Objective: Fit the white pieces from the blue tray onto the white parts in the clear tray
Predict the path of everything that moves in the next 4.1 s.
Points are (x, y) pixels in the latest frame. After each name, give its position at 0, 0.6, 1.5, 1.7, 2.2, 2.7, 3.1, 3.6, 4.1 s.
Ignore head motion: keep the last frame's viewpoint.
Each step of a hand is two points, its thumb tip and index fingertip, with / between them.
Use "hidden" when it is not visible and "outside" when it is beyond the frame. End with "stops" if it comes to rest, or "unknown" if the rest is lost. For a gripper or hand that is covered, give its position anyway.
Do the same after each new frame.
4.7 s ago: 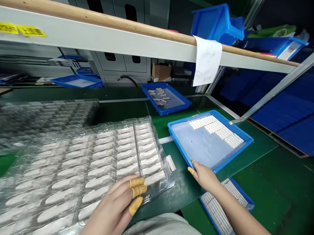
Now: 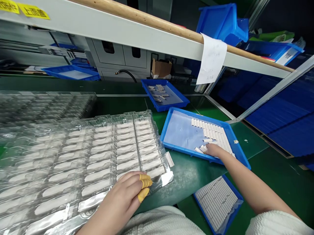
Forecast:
bunch of curved white pieces: (202, 149) (199, 149) (132, 209) (126, 204) (134, 196) (128, 200) (127, 191) (121, 178) (119, 187)
left hand: (144, 190)/(150, 188) (145, 191)/(151, 187) (148, 210)/(149, 197) (144, 210)/(141, 200) (145, 196)/(137, 195) (141, 192)/(139, 191) (136, 195)/(130, 194) (147, 183)/(143, 153) (138, 178)/(139, 160)
right hand: (204, 152)/(205, 149) (198, 151)/(199, 149) (129, 211)/(121, 199) (136, 201)/(130, 183) (140, 194)/(136, 185) (138, 203)/(129, 191) (148, 185)/(138, 188) (149, 162)/(147, 158) (136, 175)/(137, 160)

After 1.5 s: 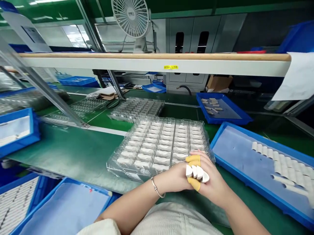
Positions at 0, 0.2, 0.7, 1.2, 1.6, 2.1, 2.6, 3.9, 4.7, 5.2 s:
bunch of curved white pieces: (197, 173) (194, 168) (196, 170) (192, 170) (193, 163) (196, 151) (192, 157) (180, 159) (183, 154) (181, 152)
left hand: (202, 187)/(204, 179) (199, 184)/(197, 178) (198, 179)/(192, 175) (194, 175)/(193, 173) (192, 173)/(189, 171) (207, 165)/(202, 146) (197, 161)/(200, 149) (190, 164)/(191, 155) (195, 163)/(194, 158) (187, 156)/(187, 149)
right hand: (189, 178)/(188, 166) (193, 176)/(192, 161) (197, 173)/(194, 166) (195, 177)/(190, 167) (204, 170)/(195, 168) (207, 154)/(205, 152) (195, 159)/(194, 151) (210, 171)/(204, 166) (204, 164)/(201, 158) (206, 166)/(205, 163)

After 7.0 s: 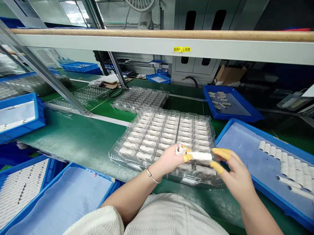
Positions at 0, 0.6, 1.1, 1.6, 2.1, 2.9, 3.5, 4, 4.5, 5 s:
bunch of curved white pieces: (181, 151) (179, 148) (193, 160) (181, 154) (180, 155) (178, 150) stops
curved white piece: hidden hidden hidden (199, 154) (200, 154) (199, 148) (201, 138) (202, 134) (201, 145) (201, 144)
left hand: (193, 157)/(190, 155) (189, 152)/(188, 143) (189, 162)/(192, 158) (194, 159)/(193, 157) (191, 159)/(194, 147) (195, 154)/(193, 152) (195, 156)/(193, 153) (193, 155)/(191, 152) (193, 155)/(190, 152) (193, 155)/(193, 152)
right hand: (213, 161)/(211, 152) (208, 154)/(208, 154) (195, 158)/(194, 156) (210, 152)/(207, 154) (212, 162)/(208, 160) (206, 154)/(207, 156) (204, 142)/(204, 141) (203, 139)/(204, 133) (207, 144)/(200, 145) (208, 144)/(201, 144)

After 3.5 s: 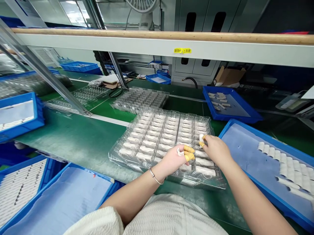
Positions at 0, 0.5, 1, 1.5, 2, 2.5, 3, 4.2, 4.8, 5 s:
bunch of curved white pieces: (181, 152) (179, 151) (178, 151) (180, 152) (182, 150) (184, 149) (186, 148) (198, 155) (197, 155) (202, 150)
curved white piece: (202, 139) (202, 135) (201, 146) (201, 144) (201, 144) (203, 147) (201, 146) hidden hidden hidden
left hand: (196, 157)/(193, 154) (193, 156)/(191, 153) (194, 155)/(191, 153) (193, 155)/(193, 152) (200, 159)/(199, 152) (198, 154)/(198, 147) (190, 152)/(188, 144) (188, 160)/(190, 146) (196, 158)/(194, 162) (198, 155)/(196, 153)
right hand: (204, 143)/(204, 142) (204, 140)/(204, 134) (207, 145)/(200, 146) (209, 144)/(201, 145) (203, 141)/(199, 141) (205, 149)/(203, 147) (204, 146)/(202, 146) (210, 163)/(206, 160) (204, 162)/(201, 154) (205, 152)/(203, 147)

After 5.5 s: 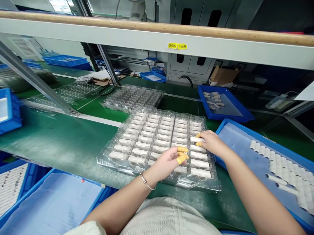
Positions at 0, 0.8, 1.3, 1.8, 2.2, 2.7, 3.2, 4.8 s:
bunch of curved white pieces: (287, 185) (287, 185) (272, 178) (271, 180) (270, 182) (271, 184) (269, 183) (258, 172)
right hand: (198, 143)/(197, 139) (284, 174)/(287, 174) (271, 174)/(275, 176) unknown

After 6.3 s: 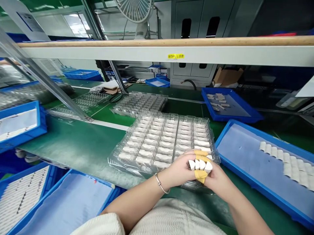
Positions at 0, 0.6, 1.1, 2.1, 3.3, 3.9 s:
bunch of curved white pieces: (200, 166) (198, 167) (197, 167) (199, 169) (181, 153) (183, 161)
curved white piece: hidden hidden hidden hidden (206, 159) (199, 165)
left hand: (211, 178)/(211, 162) (208, 179)/(208, 163) (208, 181)/(207, 166) (213, 183)/(213, 179) (195, 163)/(194, 152) (189, 162)/(190, 157)
right hand: (193, 172)/(190, 159) (195, 171)/(188, 162) (192, 174)/(185, 162) (201, 156)/(192, 153) (213, 164)/(213, 155) (199, 171)/(197, 165)

